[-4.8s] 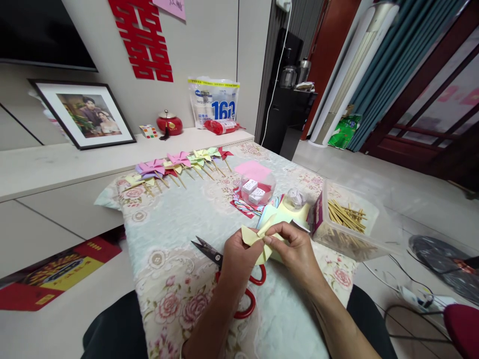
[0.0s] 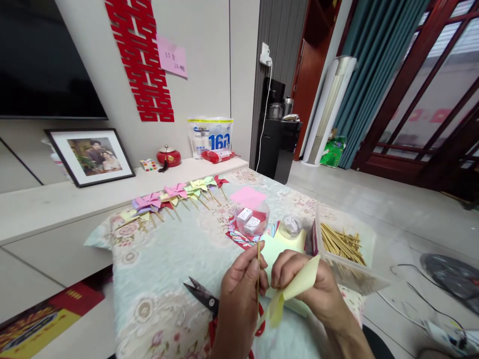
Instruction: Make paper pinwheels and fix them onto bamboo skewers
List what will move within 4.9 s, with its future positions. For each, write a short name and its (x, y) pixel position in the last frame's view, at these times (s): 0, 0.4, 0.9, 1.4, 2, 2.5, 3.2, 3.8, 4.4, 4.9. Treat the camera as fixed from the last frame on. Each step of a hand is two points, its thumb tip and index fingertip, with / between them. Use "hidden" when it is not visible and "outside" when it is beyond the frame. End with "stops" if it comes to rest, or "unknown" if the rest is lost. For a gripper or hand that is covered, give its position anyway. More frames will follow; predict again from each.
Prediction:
yellow paper pinwheel: (288, 292) (291, 291) (289, 294) (290, 293) (296, 292) (293, 291) (295, 288) (292, 293) (290, 288) (291, 280)
bamboo skewer: (258, 267) (265, 259) (270, 260) (275, 263) (284, 269) (284, 270) (284, 269) (285, 268) hidden hidden
left hand: (261, 258)/(261, 245) (264, 261)/(266, 247) (270, 266)/(272, 254) (276, 271)/(278, 263) (282, 277)/(288, 271) (281, 277)/(288, 269) (281, 279)/(287, 267) (269, 289)/(281, 271) (269, 288)/(282, 274) (272, 289)/(287, 272)
right hand: (291, 289)/(282, 289) (294, 282)/(285, 290) (296, 280)/(286, 290) (299, 281)/(285, 284) (299, 278)/(287, 281) (298, 275)/(287, 280) (298, 271)/(290, 283) (301, 277)/(288, 282) (300, 276)/(286, 272) (300, 268)/(289, 270)

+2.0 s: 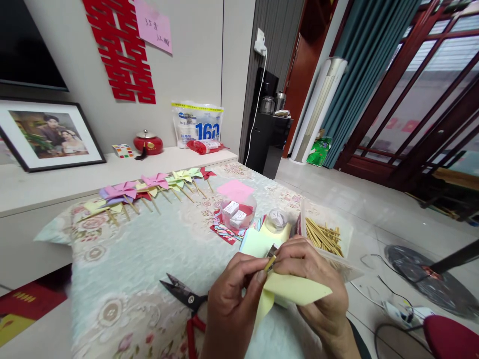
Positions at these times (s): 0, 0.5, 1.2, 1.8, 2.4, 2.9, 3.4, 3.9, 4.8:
yellow paper pinwheel: (281, 289) (277, 287) (279, 284) (276, 290) (274, 284) (275, 276) (264, 272) (266, 274) (256, 264)
bamboo skewer: (269, 265) (268, 266) (269, 265) (270, 264) hidden hidden hidden hidden (247, 297)
left hand: (266, 274)/(273, 267) (265, 273)/(273, 265) (266, 275)/(272, 263) (253, 286)/(266, 267) (252, 286)/(267, 271) (255, 286)/(272, 268) (274, 276)/(267, 282) (270, 276)/(263, 283) (262, 263)/(257, 271)
right hand: (284, 274)/(272, 278) (283, 271)/(271, 276) (283, 266)/(275, 279) (286, 272)/(273, 279) (285, 271)/(271, 269) (285, 263)/(274, 266) (271, 268)/(274, 269) (270, 271)/(273, 268) (274, 255)/(263, 251)

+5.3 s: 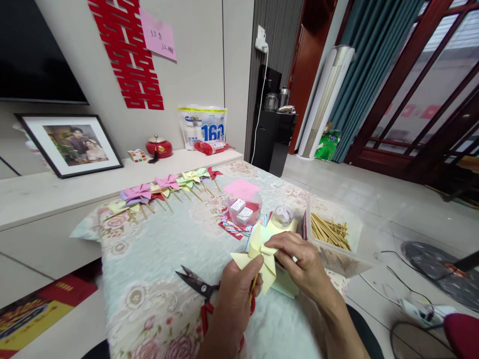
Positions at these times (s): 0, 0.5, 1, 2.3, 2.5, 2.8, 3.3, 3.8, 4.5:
yellow paper pinwheel: (260, 253) (240, 243) (239, 239) (261, 257) (262, 257) (257, 254) (255, 249) (249, 245) (250, 248)
bamboo skewer: (254, 284) (247, 273) (254, 262) hidden hidden hidden hidden hidden hidden
left hand: (266, 254)/(263, 260) (249, 247)/(250, 242) (241, 244)/(243, 240) (265, 261)/(261, 258) (266, 263)/(262, 260) (262, 257)/(258, 250) (254, 249)/(252, 237) (252, 248)/(250, 232) (251, 251)/(250, 238)
right hand: (279, 248)/(264, 248) (260, 269)/(267, 278) (255, 272)/(266, 279) (278, 250)/(262, 248) (276, 251)/(263, 253) (279, 248)/(266, 237) (296, 233)/(295, 225) (268, 251)/(258, 242) (279, 248)/(271, 238)

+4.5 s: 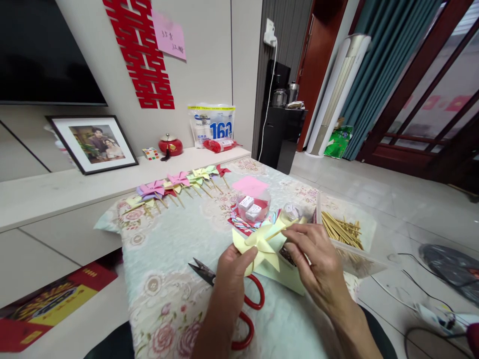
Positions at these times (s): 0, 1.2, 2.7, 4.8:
yellow paper pinwheel: (260, 243) (261, 236) (247, 227) (214, 170)
bamboo skewer: hidden (279, 244) (262, 245) (221, 180)
left hand: (261, 246)/(259, 234) (255, 248)/(255, 247) (265, 246)/(266, 245) unknown
right hand: (289, 244)/(281, 234) (289, 246)/(293, 263) (268, 255)/(268, 276) (219, 179)/(223, 177)

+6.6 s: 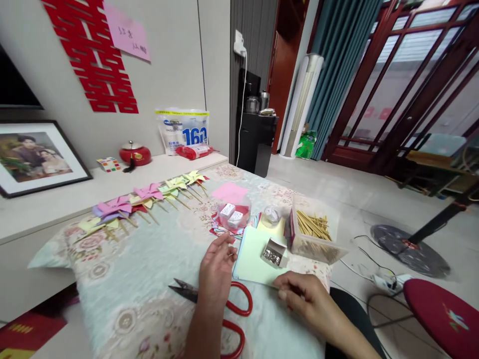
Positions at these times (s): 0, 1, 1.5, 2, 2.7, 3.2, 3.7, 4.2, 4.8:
left hand: (231, 242)/(227, 234) (250, 259)/(261, 251) (252, 241)/(263, 232) (252, 240)/(262, 236) (251, 239)/(260, 232) (253, 240)/(261, 234) stops
right hand: (278, 288)/(275, 295) (278, 214)/(274, 215) (280, 219)/(277, 220) stops

